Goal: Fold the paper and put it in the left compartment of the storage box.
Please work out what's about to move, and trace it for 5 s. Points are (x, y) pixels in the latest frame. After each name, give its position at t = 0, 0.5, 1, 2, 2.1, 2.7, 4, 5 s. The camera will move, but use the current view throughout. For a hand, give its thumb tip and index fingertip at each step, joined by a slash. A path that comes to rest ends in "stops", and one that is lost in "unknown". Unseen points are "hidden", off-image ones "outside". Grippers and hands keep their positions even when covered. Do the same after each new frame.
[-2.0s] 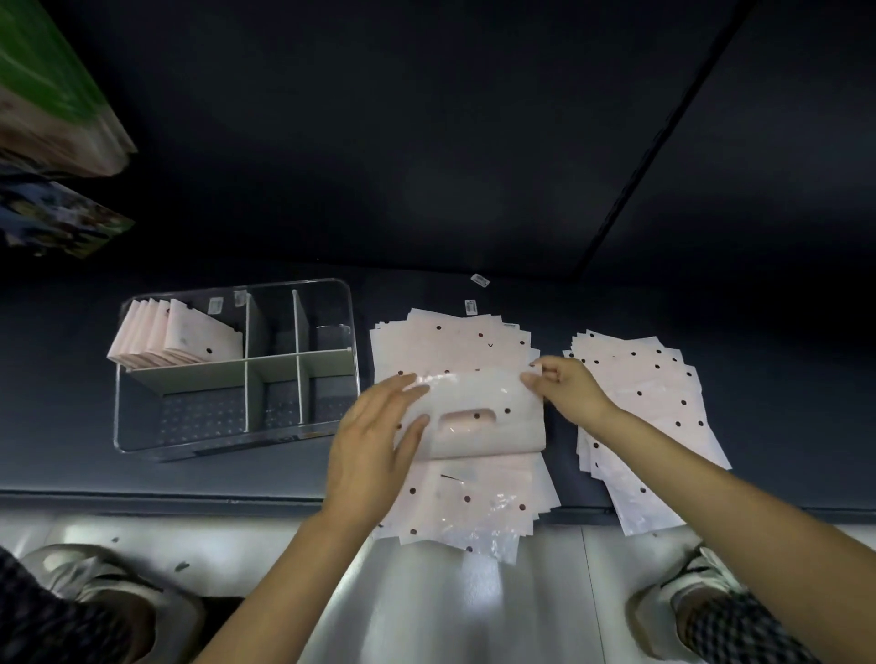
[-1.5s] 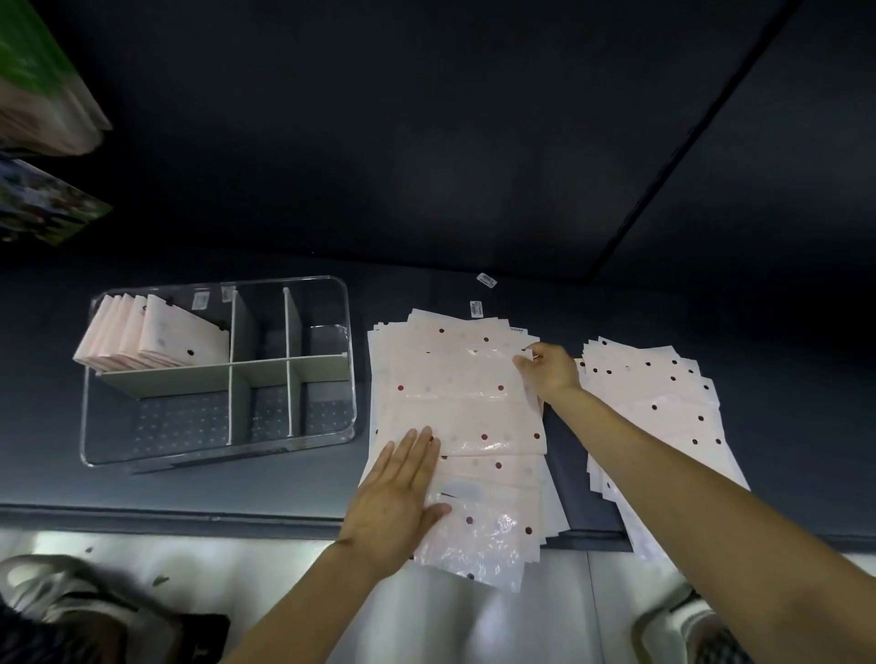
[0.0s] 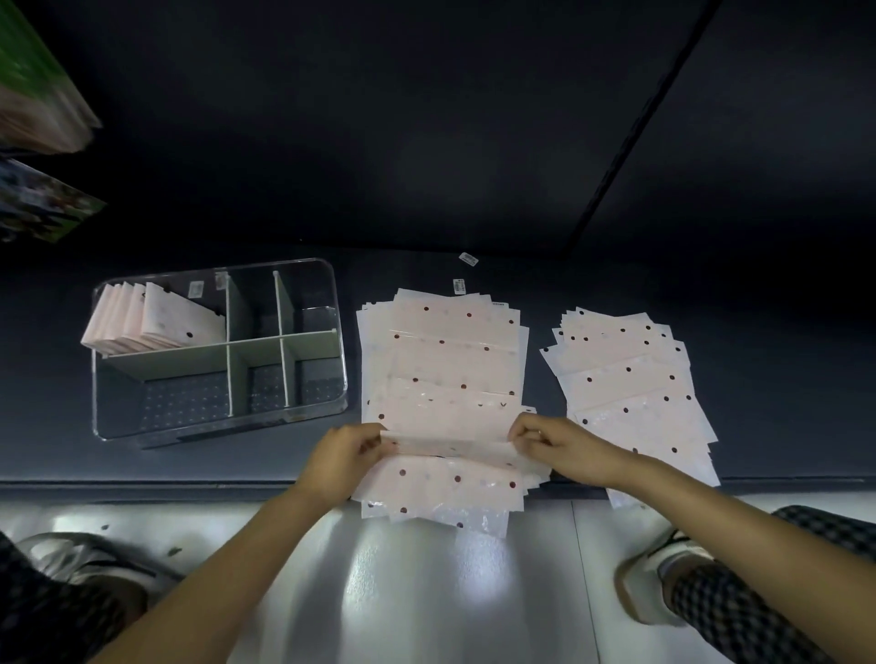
pink polka-dot paper bag: (452, 435) (463, 430) (450, 436) (452, 469) (449, 468) (439, 438) (439, 450) (279, 332)
left hand: (392, 444)/(381, 460) (446, 464)/(444, 413) (458, 491)/(447, 429) (429, 538)/(435, 491) (420, 527)/(430, 498) (416, 462)/(402, 451) (434, 492)/(435, 439) (246, 340)/(237, 338)
right hand: (514, 445)/(514, 453) (492, 399)/(500, 408) (450, 446)/(448, 403) (467, 501)/(460, 500) (476, 490)/(464, 499) (458, 448)/(470, 462) (459, 492)/(458, 463) (282, 309)/(284, 323)

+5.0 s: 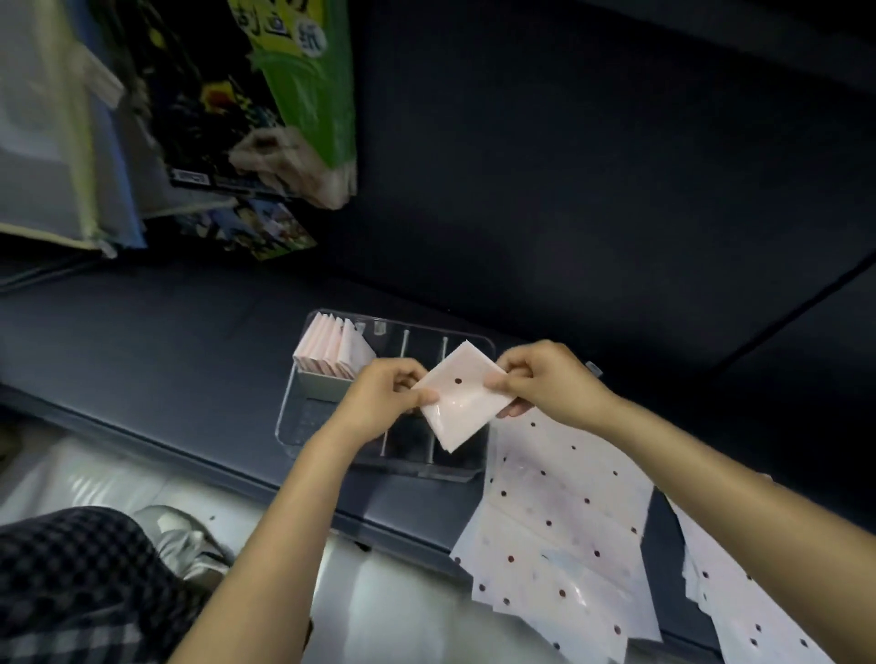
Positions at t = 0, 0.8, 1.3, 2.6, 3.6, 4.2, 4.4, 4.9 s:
pink polka-dot paper bag: (464, 396) (347, 349) (365, 355) stops
left hand: (437, 395)/(436, 392) (345, 372)/(324, 353) (493, 480)/(490, 472) (559, 511)/(548, 474) (583, 584)/(581, 541) (564, 587)/(548, 515) (563, 587)/(551, 514) (563, 581)/(555, 508)
right hand: (486, 381)/(488, 393) (346, 333)/(353, 365) (537, 499)/(531, 480) (634, 538)/(673, 541) (653, 464)/(645, 456) (633, 440)/(616, 430) (639, 448)/(625, 430) (564, 567)/(567, 510)

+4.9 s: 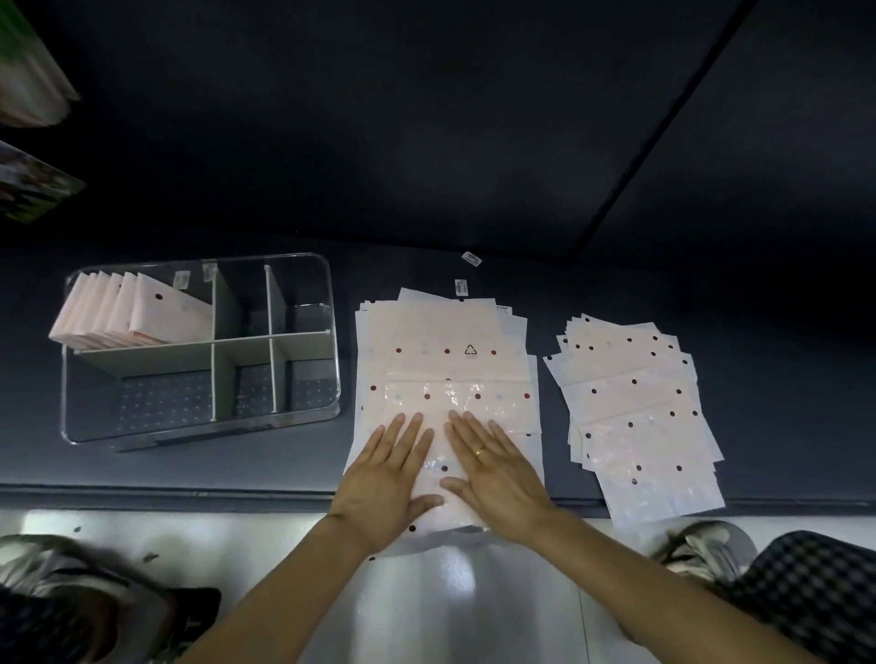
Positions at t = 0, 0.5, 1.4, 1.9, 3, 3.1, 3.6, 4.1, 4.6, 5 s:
pink polka-dot paper bag: (452, 435) (459, 443) (449, 481) (446, 440) (446, 436) (446, 436) (455, 444) (443, 451) (431, 434) (431, 436)
left hand: (445, 490)/(430, 421) (436, 485)/(433, 421) (392, 472)/(392, 466) (380, 454)/(354, 420) (434, 500)/(420, 433) (434, 502)/(421, 433) (437, 505)/(431, 442) (408, 489)/(421, 474) (408, 455)/(399, 463) (439, 485)/(425, 428)
right hand: (444, 476)/(449, 418) (504, 462)/(503, 441) (474, 466)/(477, 467) (452, 403)/(466, 413) (481, 422)/(481, 392) (476, 422)/(476, 397) (478, 446)/(486, 441) (507, 479)/(493, 458) (450, 443)/(457, 452) (449, 441)/(465, 456)

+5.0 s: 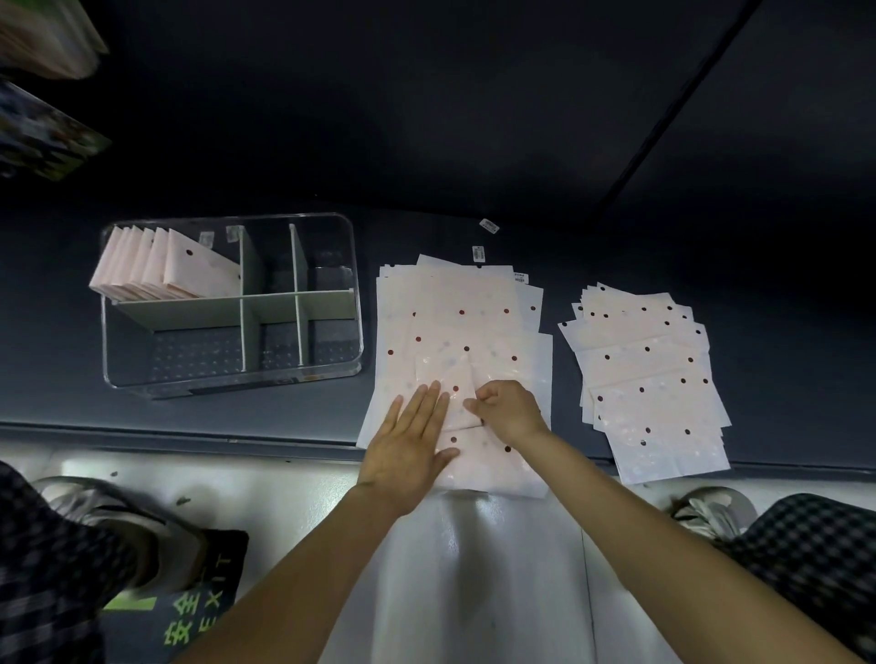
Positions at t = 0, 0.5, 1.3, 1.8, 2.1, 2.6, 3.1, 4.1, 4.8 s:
pink polka-dot paper bag: (449, 393) (459, 391) (357, 293) (226, 244) (203, 257) (193, 266) (204, 265) stops
pink polka-dot paper bag: (468, 442) (468, 442) (468, 442) (468, 442) (468, 442) (468, 442) (458, 411) stops
left hand: (456, 439)/(444, 385) (418, 399)/(443, 370) (330, 306)/(333, 295) (186, 296)/(176, 279) (173, 300)/(172, 272) (152, 302)/(143, 274) (417, 459)/(421, 404) (426, 499)/(429, 407) (407, 406)/(423, 424)
right hand: (465, 399)/(481, 413) (481, 380)/(486, 377) (380, 273)/(382, 277) (228, 225)/(229, 224) (195, 255)/(208, 258) (194, 259)/(212, 286) (484, 474)/(485, 420) (521, 422)/(511, 415) (558, 433)/(520, 391)

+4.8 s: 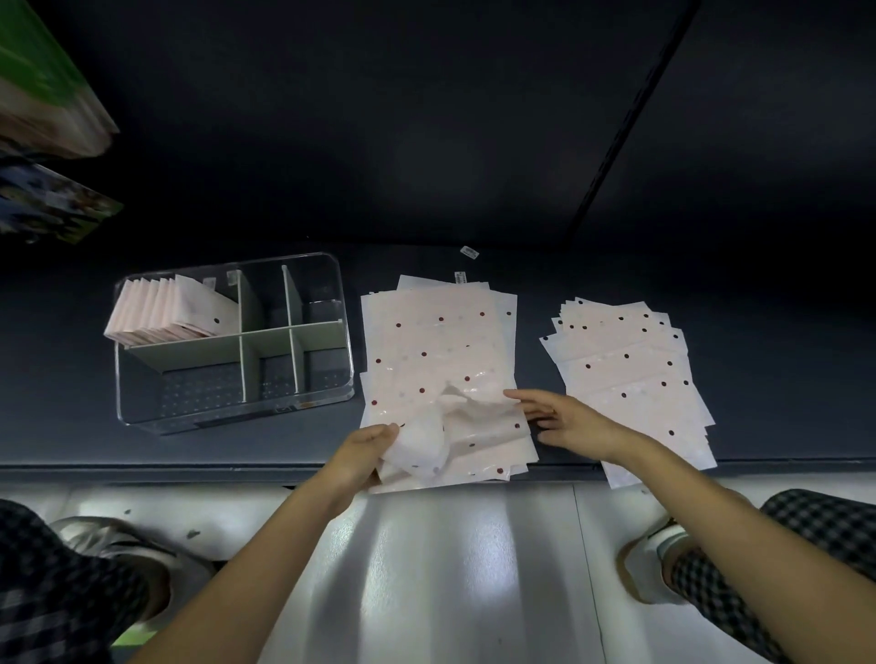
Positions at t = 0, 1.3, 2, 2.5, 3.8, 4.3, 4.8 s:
left hand: (397, 425)/(413, 441) (440, 489)/(427, 427) (440, 498)/(441, 438) (443, 492)/(441, 433) (446, 482)/(436, 424) (445, 484)/(437, 421) (443, 463)/(436, 417)
right hand: (543, 441)/(504, 404) (503, 373)/(511, 396) (514, 456)/(525, 438) (508, 458)/(504, 456) (426, 431)/(421, 397) (511, 422)/(520, 390) (475, 428)/(491, 413)

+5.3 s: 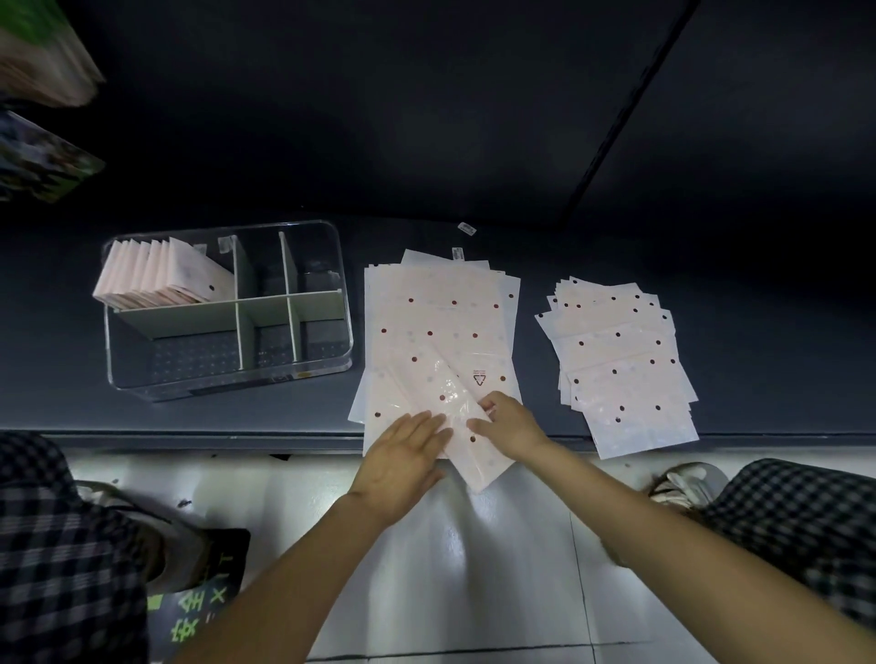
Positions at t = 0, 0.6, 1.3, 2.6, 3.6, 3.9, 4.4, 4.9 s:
pink polka-dot paper bag: (452, 413) (445, 408) (427, 386) (421, 395) (419, 401) (423, 400) (354, 331) (297, 300)
left hand: (444, 478)/(448, 432) (421, 456)/(432, 427) (411, 412)/(405, 421) (429, 437)/(412, 377) (426, 440)/(410, 378) (423, 423)/(427, 381) (349, 288)/(357, 289) (267, 263)/(284, 276)
right hand: (467, 419)/(475, 411) (509, 415)/(478, 390) (442, 399)/(466, 401) (433, 389)/(444, 395) (439, 435)/(440, 426) (444, 417)/(442, 412) (374, 289)/(370, 296) (297, 258)/(296, 260)

